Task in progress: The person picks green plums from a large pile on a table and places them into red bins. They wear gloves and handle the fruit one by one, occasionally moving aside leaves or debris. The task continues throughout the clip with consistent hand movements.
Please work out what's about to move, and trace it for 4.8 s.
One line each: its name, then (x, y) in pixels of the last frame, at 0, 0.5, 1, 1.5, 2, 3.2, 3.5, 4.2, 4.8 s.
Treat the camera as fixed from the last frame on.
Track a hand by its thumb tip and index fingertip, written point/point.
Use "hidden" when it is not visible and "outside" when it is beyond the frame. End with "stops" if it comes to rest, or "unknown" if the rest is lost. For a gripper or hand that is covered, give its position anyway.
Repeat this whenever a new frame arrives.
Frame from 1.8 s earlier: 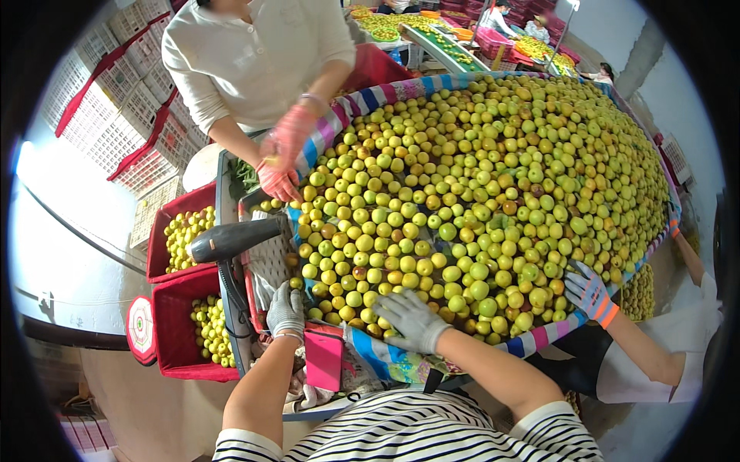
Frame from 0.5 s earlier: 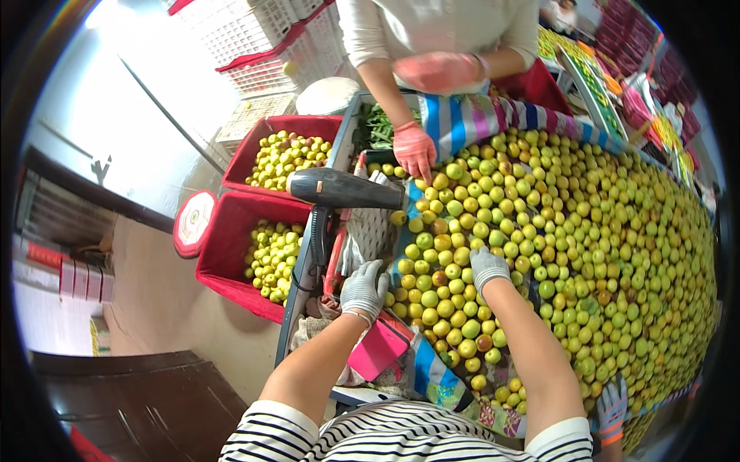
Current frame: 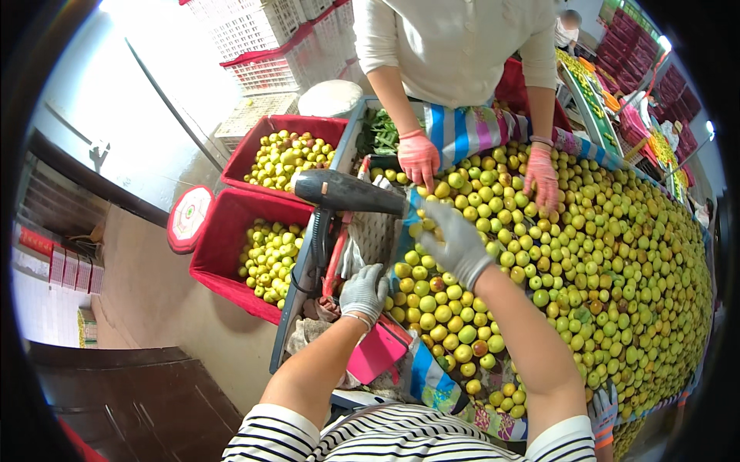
right hand: (417, 244)/(418, 209) (425, 345)/(415, 321) (497, 254)/(509, 235) (528, 255)/(548, 240) (431, 280)/(449, 253) (499, 311)/(506, 295) (498, 312)/(507, 297) (506, 273)/(505, 257) (458, 332)/(469, 307)

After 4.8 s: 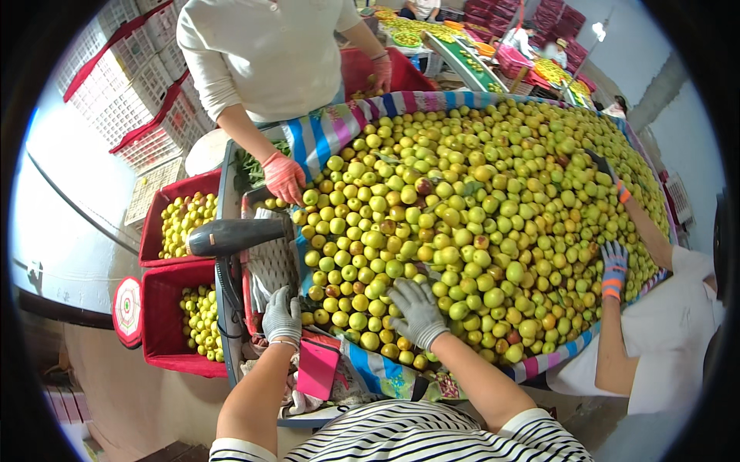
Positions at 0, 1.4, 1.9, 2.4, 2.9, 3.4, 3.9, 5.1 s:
left hand: (293, 301)/(284, 289) (373, 275)/(362, 245) (360, 297)/(366, 268) (348, 308)/(355, 276) (371, 290)/(374, 263) (349, 286)/(347, 254) (374, 244)/(371, 220) (344, 266)/(340, 237)
right hand: (391, 319)/(390, 291) (409, 378)/(405, 363) (410, 383)/(405, 368) stops

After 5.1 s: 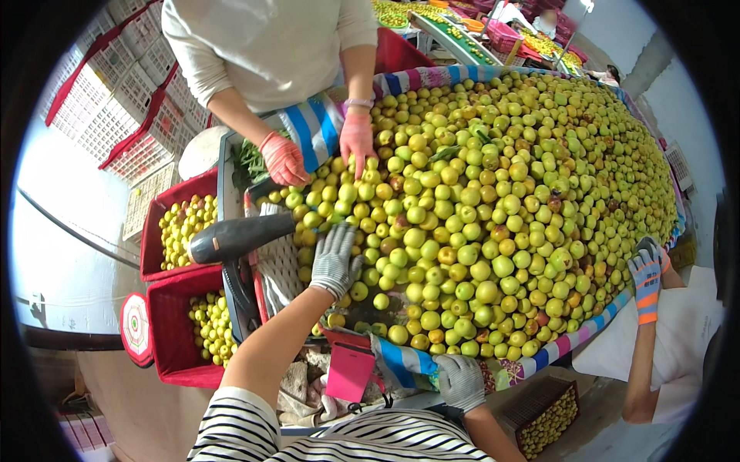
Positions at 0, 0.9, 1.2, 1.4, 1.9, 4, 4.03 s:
left hand: (361, 257)/(354, 227) (366, 263)/(356, 232) (369, 262)/(360, 234) (420, 243)/(426, 221) (422, 254)/(421, 234) (317, 302)/(318, 302) (316, 302)/(318, 303)
right hand: (440, 371)/(437, 360) (440, 372)/(437, 361) (440, 370)/(436, 359) (440, 371)/(437, 360) (440, 373)/(436, 362) (410, 244)/(407, 225) (406, 248)/(403, 227)

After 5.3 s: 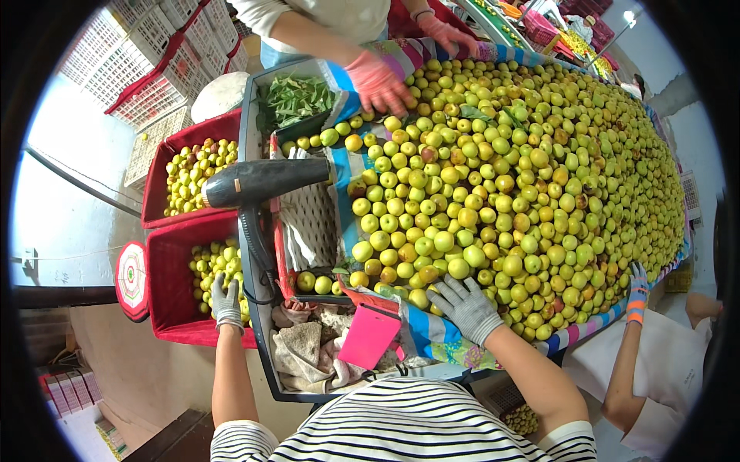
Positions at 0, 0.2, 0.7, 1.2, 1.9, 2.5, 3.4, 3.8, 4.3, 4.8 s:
left hand: (231, 279)/(220, 272) (263, 270)/(246, 251) (311, 263)/(314, 246) (327, 272)/(323, 272) (328, 276)/(323, 279) (328, 277)/(324, 279) (332, 276)/(327, 280) (339, 275)/(330, 281) (331, 276)/(326, 279) (326, 273)/(321, 277)
right hand: (446, 309)/(430, 293) (426, 305)/(412, 277) (424, 293)/(423, 255) (407, 280)/(408, 237) (413, 174)/(419, 144) (364, 205)/(368, 178) (392, 159)/(379, 149) (388, 158)/(399, 149) (367, 235)/(369, 196) (387, 294)/(375, 259)

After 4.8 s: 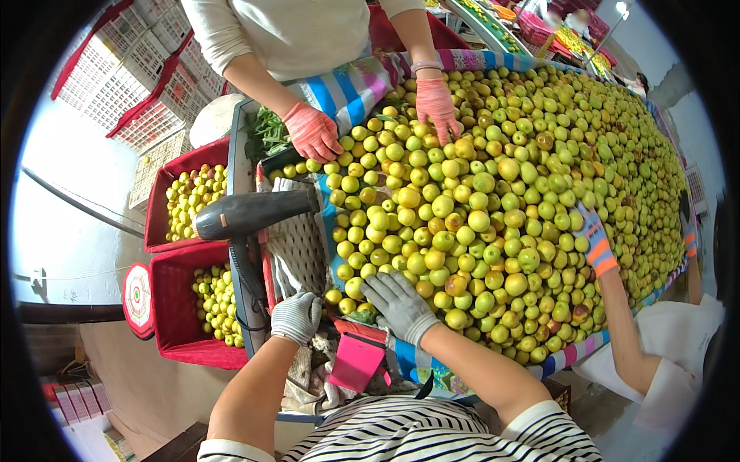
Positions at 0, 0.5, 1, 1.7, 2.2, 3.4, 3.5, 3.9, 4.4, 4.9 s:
handful of three green plums: hidden hidden hidden hidden hidden hidden (381, 242) (429, 278) (406, 311) (365, 299)
left hand: (318, 301)/(313, 303) (318, 300)/(313, 303) (319, 303)/(315, 305) (319, 302)/(314, 306) (320, 303)/(316, 306) (322, 303)/(317, 306) (321, 302)/(318, 305) (382, 317)/(382, 299) (399, 302)/(401, 295) (355, 264)/(387, 271)
right hand: (378, 320)/(364, 286) (359, 268)/(365, 231) (404, 241)/(416, 203) (339, 302)/(333, 274) (410, 239)/(405, 213) (365, 257)/(371, 239) (364, 249)/(378, 240) (423, 258)/(421, 250) (408, 300)/(410, 290) (362, 285)/(364, 262)

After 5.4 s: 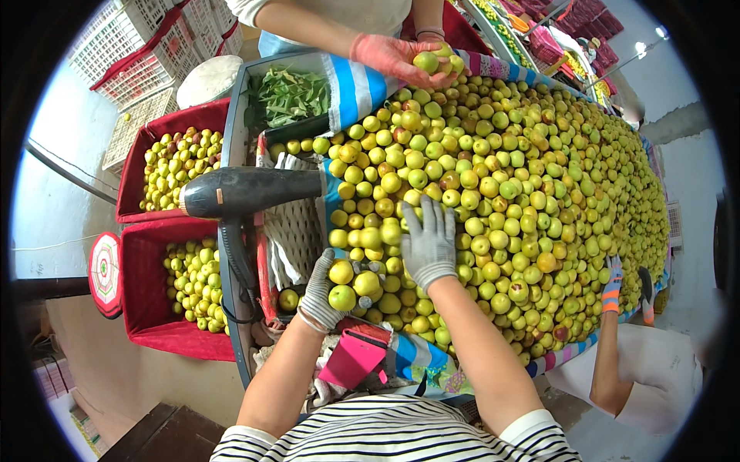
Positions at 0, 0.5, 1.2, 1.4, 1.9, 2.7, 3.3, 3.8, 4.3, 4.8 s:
handful of three green plums: (350, 284) (346, 286) (349, 285) (349, 286) (350, 284) (359, 278) (359, 286) (362, 286) (227, 322) (211, 311)
pair of yellow-orange plums: hidden hidden hidden hidden (494, 264) (214, 124) hidden hidden hidden hidden
left hand: (324, 248)/(362, 253) (323, 251)/(353, 260) (326, 250)/(361, 256) (327, 250)/(362, 256) (326, 246)/(357, 259) (336, 244)/(367, 245) (341, 250)/(372, 257) (342, 253)/(370, 253) (189, 305)/(223, 282) (174, 302)/(194, 282)
right hand: (402, 237)/(408, 203) (380, 224)/(377, 192) (487, 183)/(492, 178) (503, 232)/(504, 228) (485, 267)/(492, 260) (291, 83)/(283, 95) (402, 225)/(399, 217) (310, 153)/(312, 128) (348, 304)/(343, 285) (269, 290)/(269, 247)

